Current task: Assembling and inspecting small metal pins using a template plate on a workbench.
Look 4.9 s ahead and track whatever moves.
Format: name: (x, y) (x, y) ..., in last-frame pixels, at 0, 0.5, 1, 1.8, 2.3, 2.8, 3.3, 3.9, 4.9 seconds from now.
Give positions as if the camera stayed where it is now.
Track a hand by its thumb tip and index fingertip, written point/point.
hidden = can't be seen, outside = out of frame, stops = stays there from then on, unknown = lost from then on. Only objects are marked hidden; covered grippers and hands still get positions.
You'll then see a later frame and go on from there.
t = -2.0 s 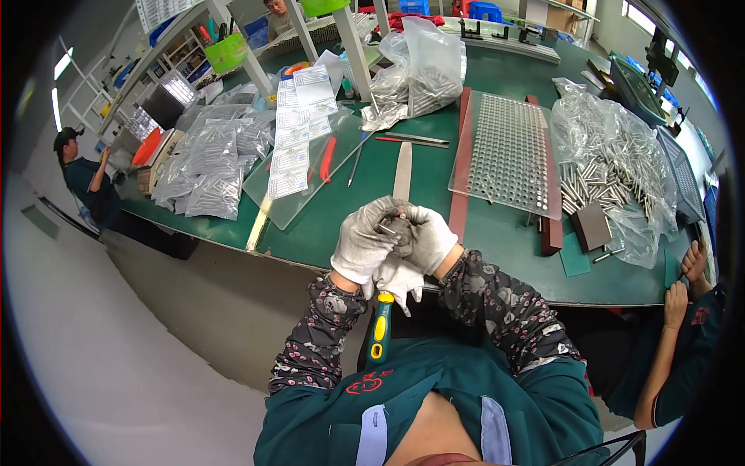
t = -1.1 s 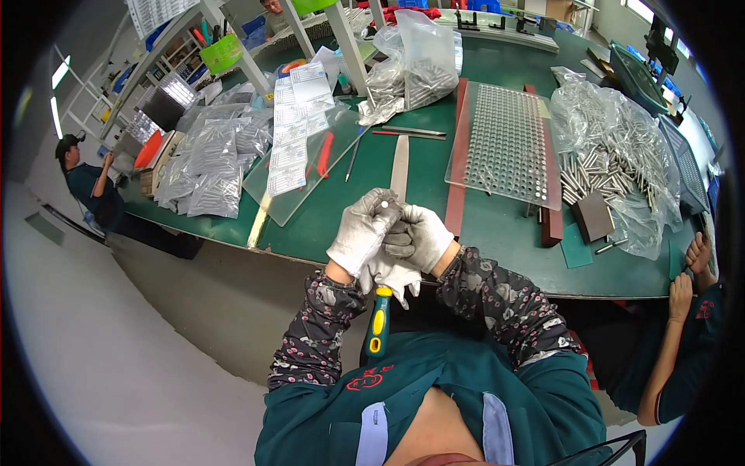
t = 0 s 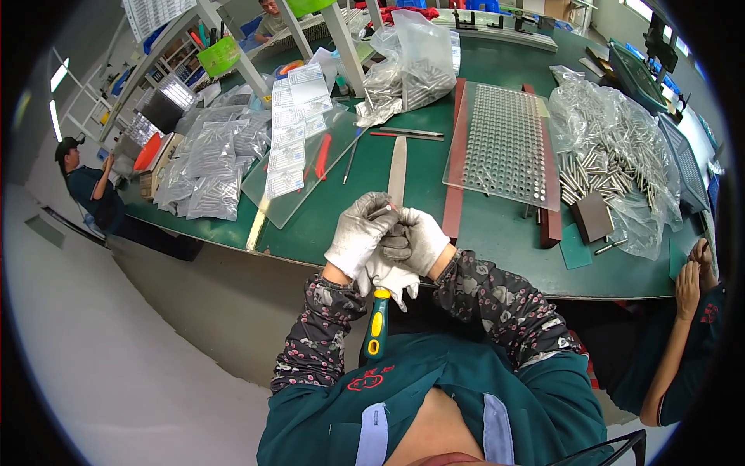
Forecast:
handful of steel pins: hidden hidden hidden (408, 252) (409, 253) (409, 253) (409, 252) (408, 255) (375, 223)
left hand: (393, 212)/(391, 201) (386, 211)/(387, 202) (370, 211)/(373, 203) (397, 259)/(403, 242) (398, 261)/(404, 243) (400, 259)/(404, 245) (397, 260)/(404, 245) (397, 258)/(403, 243) (386, 225)/(382, 204)
right hand: (392, 210)/(397, 221) (392, 211)/(396, 221) (394, 201)/(385, 203) (409, 216)/(406, 211) (413, 213)/(409, 211) (409, 217)/(405, 210) (406, 227)/(403, 220) (406, 224)/(403, 219) (399, 203)/(387, 207)

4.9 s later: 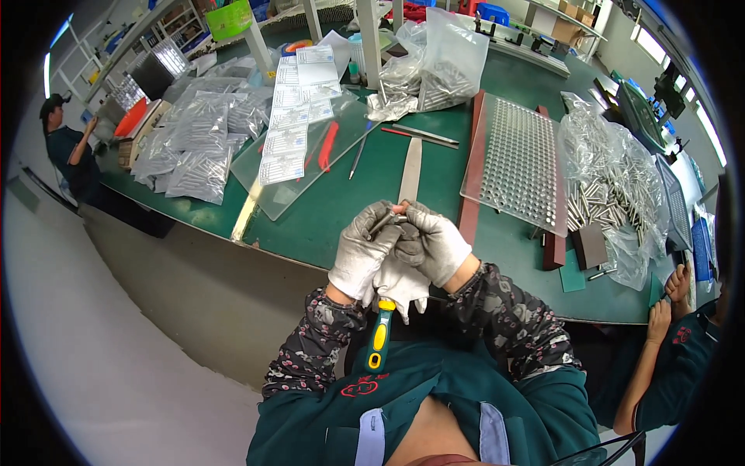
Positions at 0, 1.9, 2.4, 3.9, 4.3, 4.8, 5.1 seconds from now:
brown sanding block: (590, 246) (588, 238) (557, 227) (502, 209) (530, 219) (562, 230) (570, 233)
handful of steel pins: (380, 225) (444, 182) (482, 206) (433, 182) (413, 155) (404, 151) (404, 143)
left hand: (392, 229)/(389, 205) (455, 185)/(453, 180) (485, 214)/(488, 197) (444, 194)/(442, 185) (408, 141)/(425, 139) (365, 121)/(413, 127) (377, 114)/(406, 124)
right hand: (410, 207)/(398, 210) (583, 241)/(605, 223) (560, 261)/(581, 213) (502, 234)/(512, 196) (526, 248)/(543, 208) (556, 255)/(576, 220) (565, 255)/(585, 224)

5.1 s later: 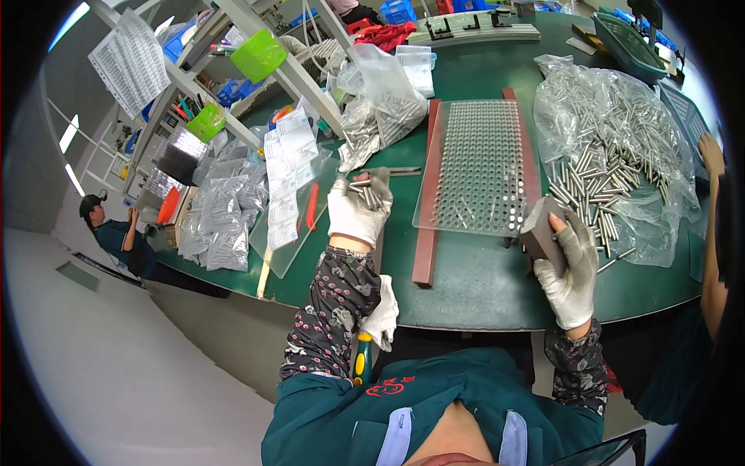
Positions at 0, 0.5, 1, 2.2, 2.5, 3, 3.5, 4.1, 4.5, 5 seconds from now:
flat file with green-yellow handle and white glove wrap: (372, 282) (372, 282) (372, 282) (372, 282) (375, 286) (334, 274) (472, 167) (540, 79) (528, 89) (520, 94)
brown sanding block: (542, 235) (562, 244) (564, 242) (578, 241) stops
handful of steel pins: (367, 192) (331, 53) hidden hidden hidden hidden hidden hidden hidden hidden
left hand: (336, 175)/(361, 176) (354, 50)/(356, 51) (352, 81)/(347, 78) (338, 331)/(332, 319) (365, 349)/(384, 345) (337, 369)/(346, 354) (466, 307)/(485, 258) (396, 241)/(390, 220) (404, 242)/(402, 222) (427, 217)/(419, 198)
right hand: (536, 263)/(558, 219) (549, 272)/(580, 227) (547, 283)/(577, 235) outside (525, 423)/(517, 427) (497, 384)/(490, 377) (446, 333)/(455, 285) (558, 115)/(563, 110) (553, 125)/(559, 111) (546, 232)/(555, 205)

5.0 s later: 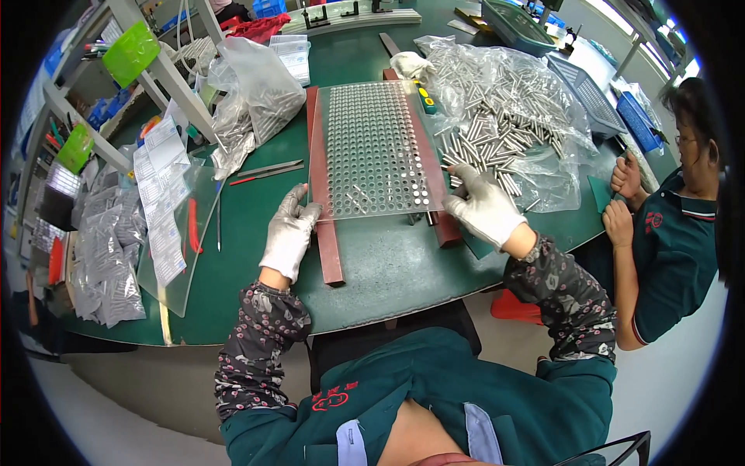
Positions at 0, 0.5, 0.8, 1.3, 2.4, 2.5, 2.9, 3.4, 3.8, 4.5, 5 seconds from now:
clear perforated template plate: (372, 148) (378, 140) (373, 122) (348, 111) (330, 118) (329, 119) (336, 119) (342, 110) (330, 122) (328, 102) (339, 118)
left hand: (318, 207)/(305, 189) (304, 184)/(301, 162) (324, 186)/(318, 164) (416, 195)/(419, 167) (395, 196)/(387, 174) (401, 206)/(392, 186) (397, 222)/(401, 188) (335, 169)/(371, 144) (346, 178)/(380, 155) (318, 167)/(352, 153) (343, 165)/(353, 147)
right hand: (450, 198)/(453, 171) (441, 174)/(436, 177) (438, 153)/(429, 157) (426, 168)/(418, 170) (408, 173)/(396, 177) (412, 178)/(400, 183) (422, 194)/(410, 186) (417, 204)/(406, 185) (404, 211)/(398, 201) (386, 220)/(384, 211) (416, 209)/(394, 207)

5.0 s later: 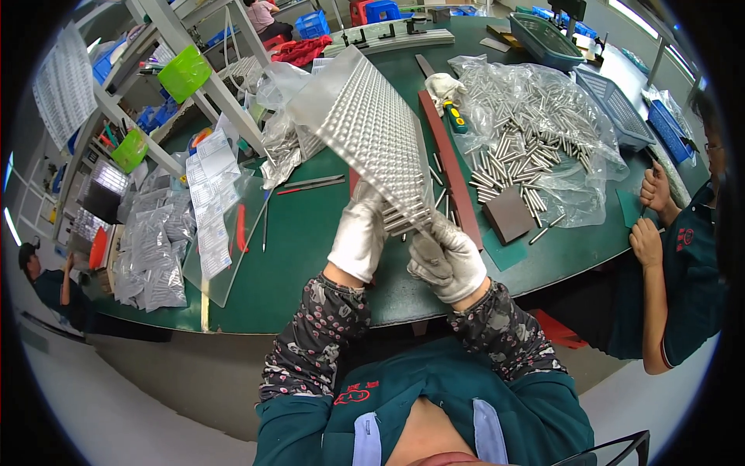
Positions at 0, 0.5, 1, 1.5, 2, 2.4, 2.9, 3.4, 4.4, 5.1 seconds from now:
clear perforated template plate: (370, 137) (388, 148) (387, 160) (349, 146) (428, 48) (420, 133) (406, 149) (411, 121) (367, 110) (349, 115)
small bunch of steel pins: hidden (399, 212) (403, 211) (369, 190) (440, 102) (433, 93) (382, 80) (375, 91) (345, 129) (331, 147)
left hand: (374, 179)/(386, 164) (411, 190)/(417, 177) (401, 191)/(403, 179) (382, 172)/(393, 155) (439, 112)/(431, 111) (432, 123)/(418, 130) (390, 60)/(394, 88) (392, 72)/(388, 108) (359, 96)/(382, 125) (341, 109)/(362, 133)
right hand: (438, 220)/(418, 217) (457, 226)/(436, 228) (462, 221)/(433, 219) (435, 197)/(454, 155) (447, 138)/(455, 107) (465, 107)/(463, 97) (452, 116)/(449, 110) (420, 95)/(416, 77) (391, 122)/(402, 107) (389, 123)/(390, 99)

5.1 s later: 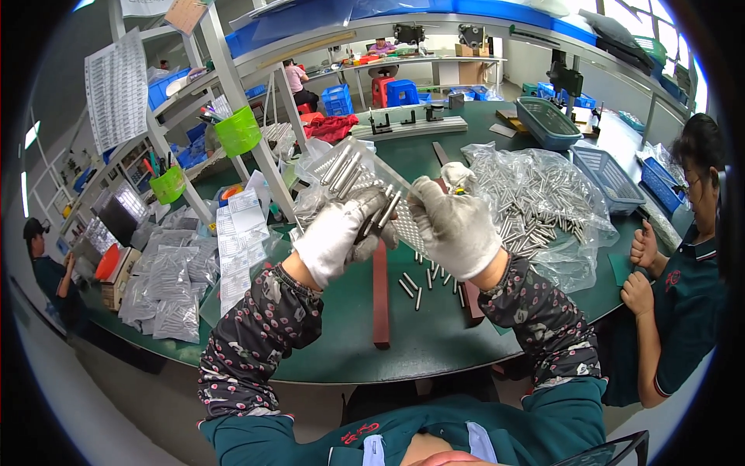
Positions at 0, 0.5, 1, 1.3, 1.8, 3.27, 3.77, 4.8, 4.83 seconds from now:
clear perforated template plate: (384, 200) (367, 205) (360, 201) (359, 202) (355, 213) (364, 178) (371, 307) (386, 321) (386, 321)
small bunch of steel pins: (368, 225) (363, 230) (345, 230) (336, 230) (321, 231) hidden hidden hidden hidden
left hand: (379, 195)/(393, 216) (368, 204)/(375, 221) (355, 190)/(362, 203) (355, 196)/(358, 205) (314, 206)/(332, 214) (316, 232)/(328, 241) (297, 280)/(317, 287) (339, 298)/(344, 298) (340, 297)/(344, 298)
right hand: (414, 209)/(417, 191) (408, 217)/(407, 198) (402, 202)/(401, 189) (400, 204)/(397, 190) (404, 203)/(401, 188) (401, 164)/(405, 156) (410, 257)/(410, 258) (395, 234)/(406, 235) (397, 235)/(407, 237)

